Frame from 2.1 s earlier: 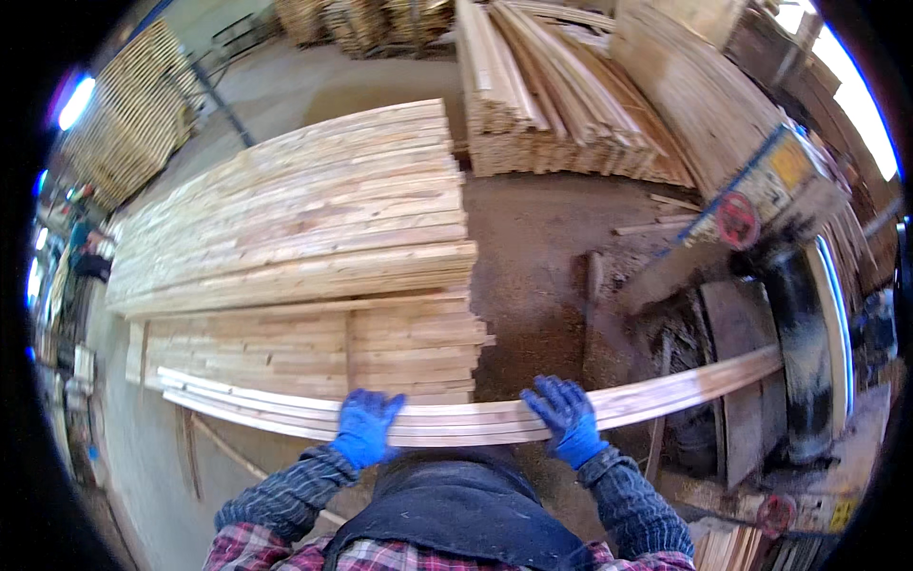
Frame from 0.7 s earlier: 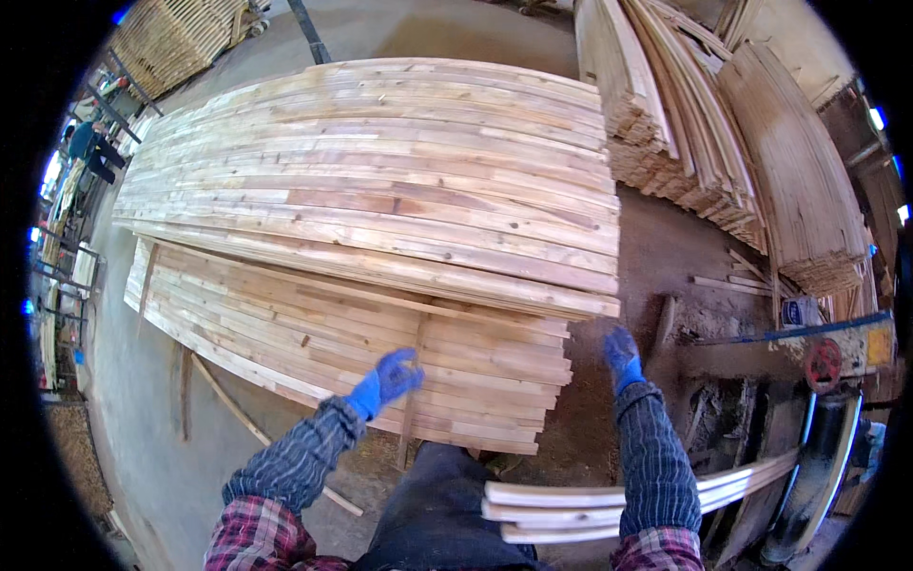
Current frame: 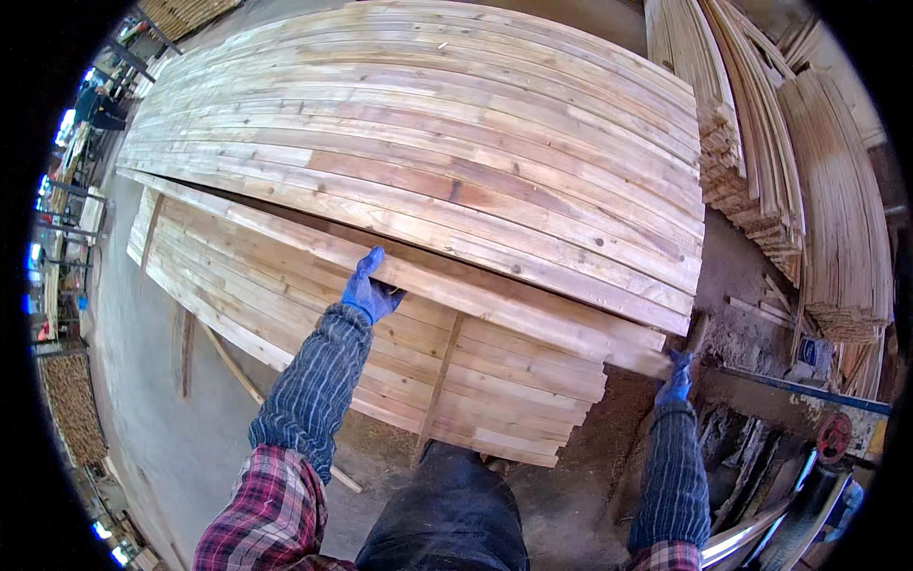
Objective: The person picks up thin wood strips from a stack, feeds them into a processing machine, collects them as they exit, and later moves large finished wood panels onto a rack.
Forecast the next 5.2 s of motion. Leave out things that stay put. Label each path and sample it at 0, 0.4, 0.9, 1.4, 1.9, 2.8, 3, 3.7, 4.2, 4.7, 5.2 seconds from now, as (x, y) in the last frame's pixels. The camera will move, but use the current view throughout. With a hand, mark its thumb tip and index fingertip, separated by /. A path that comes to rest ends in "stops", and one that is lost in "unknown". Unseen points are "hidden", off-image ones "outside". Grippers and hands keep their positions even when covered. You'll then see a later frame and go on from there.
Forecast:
bundle of thin wood strips: (364, 260) (279, 332) (316, 397) (485, 500) (618, 564) (644, 545) (649, 542) (608, 562) (660, 568) (723, 538) (723, 538)
bundle of thin wood strips: hidden hidden hidden hidden hidden hidden hidden hidden (360, 253) (360, 253) (411, 262)
left hand: (380, 250)/(387, 255) (464, 442)/(473, 427) (418, 487)/(423, 442) (357, 438)/(377, 400) (451, 521)/(488, 497) (438, 492)/(463, 450) (493, 508)/(517, 470) (374, 509)/(390, 475) (513, 570)/(551, 531) (452, 374)/(460, 360) (393, 246)/(392, 257)
right hand: (688, 352)/(671, 347) (419, 427)/(414, 379) (510, 506)/(505, 450) (585, 552)/(593, 518) (659, 555)/(691, 533) (689, 527)/(705, 513) (675, 527)/(700, 510) (668, 545)/(690, 521) (652, 487)/(666, 458) (612, 381)/(623, 366) (651, 335)/(657, 328)

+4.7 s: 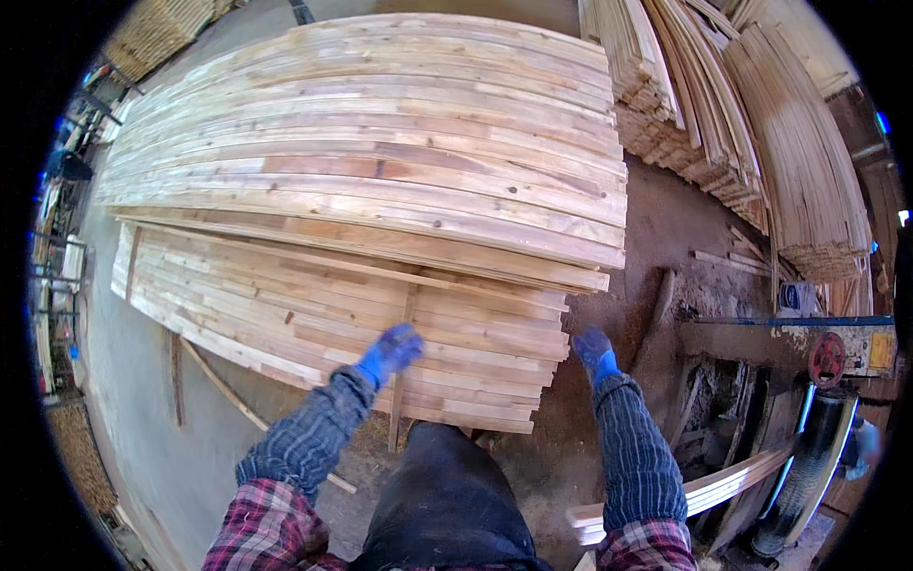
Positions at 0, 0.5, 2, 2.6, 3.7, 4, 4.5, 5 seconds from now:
bundle of thin wood strips: (328, 233) (360, 240) (409, 449) (609, 536) (635, 528) (661, 543) (626, 552) (730, 471)
left hand: (405, 338)/(413, 326) (345, 233)/(349, 246) (307, 398)/(327, 357) (386, 467)/(409, 436) (416, 481)/(426, 433) (465, 517)/(492, 475) (428, 494)/(446, 450) (510, 477)/(511, 426)
right hand: (572, 336)/(583, 321) (604, 284)/(611, 279) (562, 515)/(563, 469) (659, 504)/(687, 472) (607, 506)/(620, 479) (568, 510)/(560, 485) (639, 508)/(652, 471) (574, 413)/(580, 378)

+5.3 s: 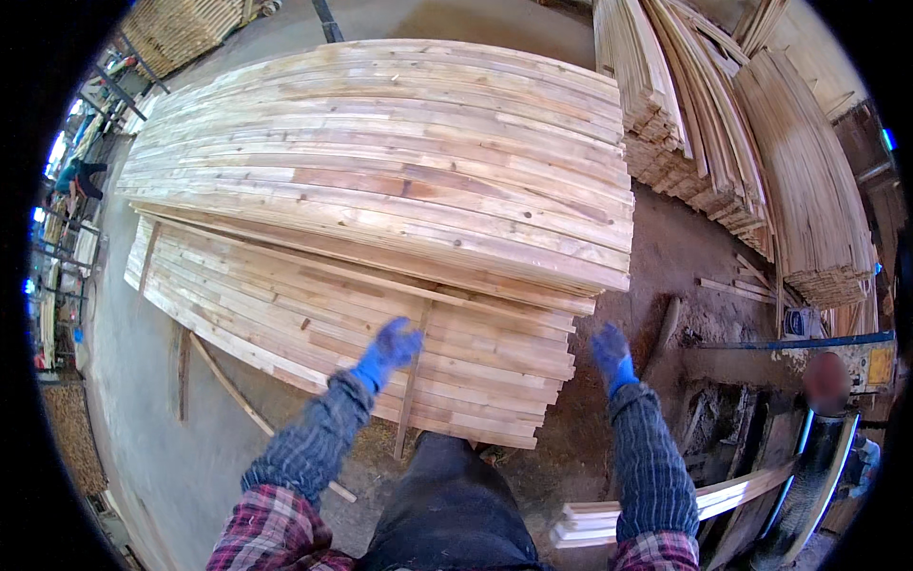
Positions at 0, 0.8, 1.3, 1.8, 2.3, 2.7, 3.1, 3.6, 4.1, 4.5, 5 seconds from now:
bundle of thin wood strips: (342, 228) (331, 231) (274, 315) (294, 377) (476, 489) (622, 552) (635, 547) (643, 517) (664, 541) (637, 541) (664, 550)
left hand: (402, 329)/(408, 318) (343, 237)/(350, 237) (456, 426)/(462, 420) (363, 416)/(370, 360) (339, 432)/(353, 397) (436, 492)/(469, 455) (543, 529)/(584, 485) (409, 455)/(425, 401) (501, 522)/(535, 476) (387, 476)/(412, 431) (510, 518)/(545, 477)
right hand: (592, 337)/(604, 322) (617, 312)/(613, 309) (349, 384)/(357, 342) (517, 487)/(510, 432) (585, 528)/(590, 488) (666, 521)/(691, 496) (607, 500)/(617, 482) (683, 491)/(703, 469) (578, 511)/(572, 491) (614, 520)/(627, 481) (605, 417)/(617, 384)

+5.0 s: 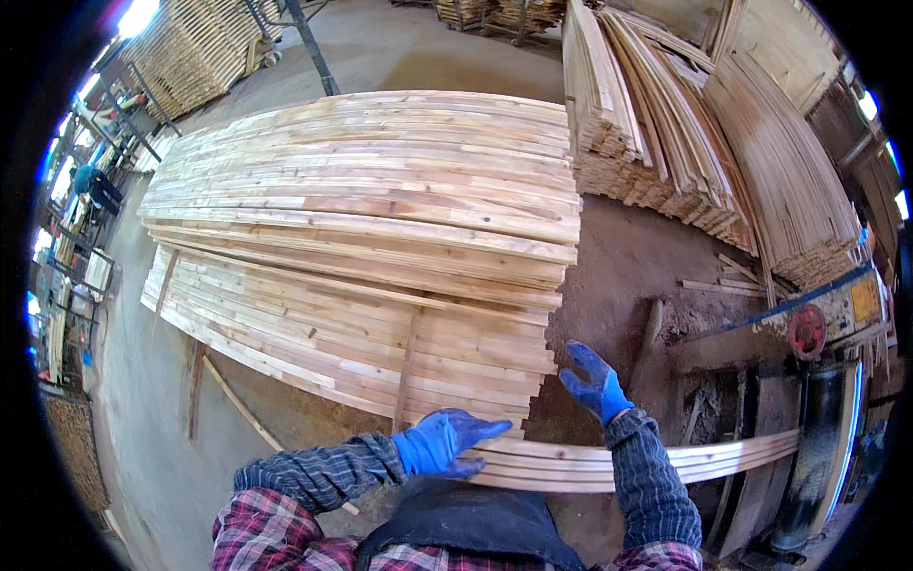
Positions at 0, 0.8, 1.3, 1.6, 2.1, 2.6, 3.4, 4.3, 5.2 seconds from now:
bundle of thin wood strips: (621, 468) (666, 357) (666, 357) hidden hidden hidden hidden hidden hidden
bundle of thin wood strips: (342, 224) (361, 197) (344, 196) (326, 228) (279, 310) (327, 355) (576, 464) (597, 465) (546, 457)
left hand: (480, 468)/(507, 423) (368, 220)/(370, 234) (357, 219)/(364, 229) (352, 262)/(359, 269) (449, 436)/(459, 436) (324, 388)/(345, 339) (401, 436)/(423, 384) (389, 430)/(398, 374) (371, 439)/(389, 389)
right hand: (563, 375)/(571, 346) (574, 250)/(587, 257) (595, 257)/(596, 258) (564, 292)/(575, 272) (378, 391)/(377, 358) (535, 480)/(538, 423) (640, 488)/(657, 449) (666, 461)/(680, 434) (578, 448)/(582, 417)

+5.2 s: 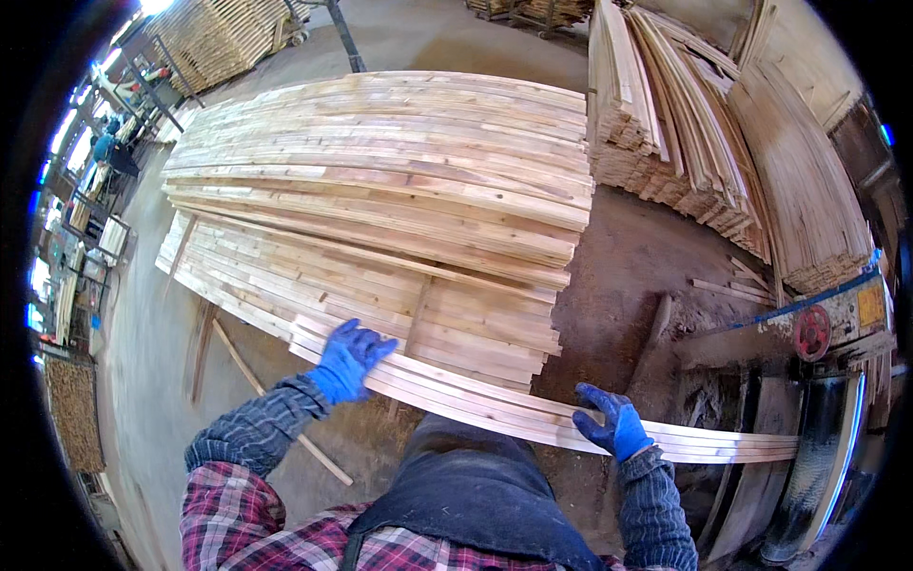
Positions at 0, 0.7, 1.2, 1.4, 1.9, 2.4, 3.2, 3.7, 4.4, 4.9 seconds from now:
bundle of thin wood strips: (542, 421) (671, 413) (671, 413) hidden hidden hidden hidden hidden hidden hidden
bundle of thin wood strips: hidden (367, 219) (367, 219) (407, 262) (377, 283) (378, 275) (348, 296) (320, 306) (451, 396) (566, 426)
left hand: (371, 392)/(395, 342) (423, 334)/(419, 318) (393, 368)/(395, 356) (390, 344)/(389, 335) (388, 263)/(380, 269) (390, 244)/(389, 254) (385, 288)/(398, 296) (408, 365)/(421, 351) (355, 381)/(375, 351) (512, 437)/(551, 387)
right hand: (575, 418)/(581, 387) (553, 325)/(551, 324) (603, 290)/(591, 287) (599, 293)/(588, 293) (599, 316)/(582, 313) (596, 335)/(584, 332) (519, 333)/(520, 326) (421, 369)/(422, 347) (563, 466)/(558, 417) (597, 446)/(607, 402)

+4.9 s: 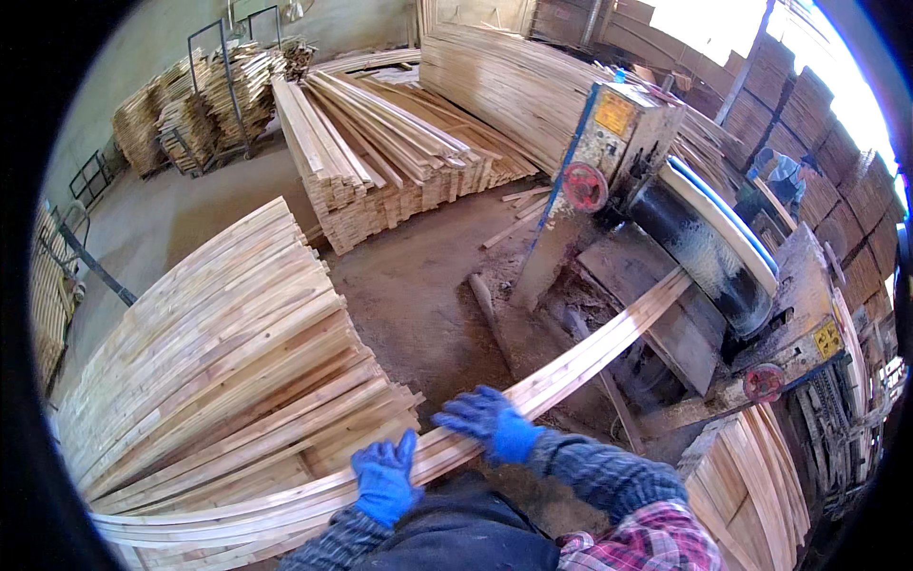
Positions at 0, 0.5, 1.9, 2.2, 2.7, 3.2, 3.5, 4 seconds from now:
bundle of thin wood strips: (435, 453) (431, 475) (394, 462) (407, 387) (407, 387) hidden hidden hidden
bundle of thin wood strips: hidden hidden (217, 451) (217, 451) (231, 433) (225, 476) (204, 499) (263, 501)
left hand: (416, 493)/(398, 439) (345, 545)/(318, 497) (343, 530)/(325, 488) (267, 467)/(269, 464) (248, 454)/(270, 456) (265, 490)/(287, 486) (350, 514)/(361, 507) (262, 547)/(258, 511)
right hand: (480, 441)/(439, 412) (548, 411)/(519, 384) (412, 406)/(414, 392) (404, 387)/(416, 371) (399, 381)/(401, 377) (368, 442)/(372, 435) (293, 529)/(287, 510) (448, 499)/(418, 466)

